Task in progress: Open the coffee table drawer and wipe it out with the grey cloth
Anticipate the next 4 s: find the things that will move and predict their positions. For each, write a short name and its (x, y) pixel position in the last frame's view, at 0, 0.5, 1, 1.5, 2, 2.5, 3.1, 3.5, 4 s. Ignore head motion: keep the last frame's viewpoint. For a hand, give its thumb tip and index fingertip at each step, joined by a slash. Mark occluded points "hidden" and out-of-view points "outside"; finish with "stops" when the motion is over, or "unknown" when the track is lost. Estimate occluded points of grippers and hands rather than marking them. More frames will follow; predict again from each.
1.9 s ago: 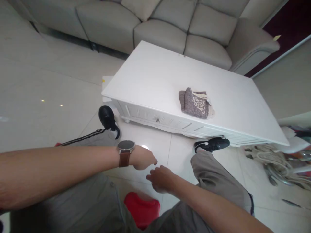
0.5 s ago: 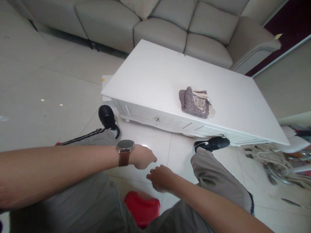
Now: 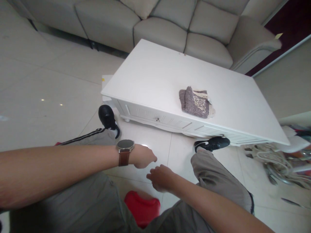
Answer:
left hand: (145, 162)/(155, 163) (146, 162)/(155, 164) (146, 163)/(155, 164) (146, 163)/(155, 163) (146, 163)/(155, 163) (153, 147)/(159, 142) (160, 127)/(160, 123) (160, 128)/(159, 122) (157, 140)/(161, 131)
right hand: (152, 182)/(150, 180) (153, 183)/(150, 180) (152, 183)/(150, 179) (153, 183)/(150, 180) (152, 183)/(149, 179) (151, 183)/(149, 180) (165, 144)/(162, 140) (173, 133)/(172, 125) (168, 128)/(169, 122)

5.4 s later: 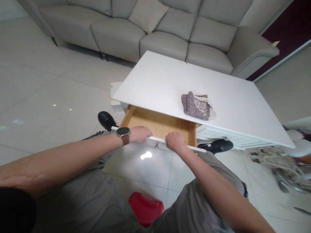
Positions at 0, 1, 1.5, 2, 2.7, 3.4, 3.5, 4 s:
white-fronted wooden drawer: (159, 129) (157, 137) (157, 136) (159, 138) (152, 139) (148, 139) (146, 139) (149, 138)
left hand: (145, 140)/(147, 140) (142, 156)/(142, 157) (144, 156)/(145, 155) (146, 152)/(146, 151) (153, 156)/(153, 155) (163, 164)/(165, 161) (164, 164)/(166, 161) (166, 163)/(168, 160)
right hand: (170, 140)/(169, 141) (167, 157)/(166, 157) (162, 158)/(166, 154) (162, 155)/(165, 151) (162, 159)/(164, 156) (164, 163)/(165, 160) (167, 160)/(168, 157) (186, 108)/(192, 102)

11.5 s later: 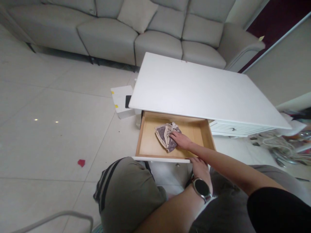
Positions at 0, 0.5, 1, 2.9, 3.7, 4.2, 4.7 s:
grey patterned cloth: (168, 137) (160, 135) (159, 132) (167, 136) (155, 125) (191, 129) (192, 129)
right hand: (175, 143)/(169, 137) (167, 140)/(161, 137) (166, 139)/(157, 134) (164, 142)/(159, 140) (151, 134)/(147, 127) (190, 134)/(185, 126) (194, 137)/(188, 127)

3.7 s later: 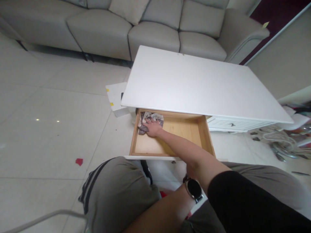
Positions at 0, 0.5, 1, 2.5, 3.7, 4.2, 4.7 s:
grey patterned cloth: (150, 122) (188, 125) (189, 126) (163, 128) (184, 141) (154, 139) (158, 133)
right hand: (146, 132)/(142, 124) (186, 131)/(182, 123) (191, 133)/(185, 123) (168, 136)/(158, 131) (189, 150)/(179, 145) (156, 148)/(147, 144) (159, 144)/(153, 135)

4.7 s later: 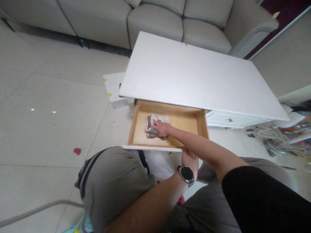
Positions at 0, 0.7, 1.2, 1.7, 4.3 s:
grey patterned cloth: (156, 126) (188, 119) (158, 114) (159, 116) (156, 132)
right hand: (157, 136)/(151, 128) (184, 129)/(183, 119) (151, 123)/(151, 114) (160, 125)/(155, 117) (158, 145)/(150, 138)

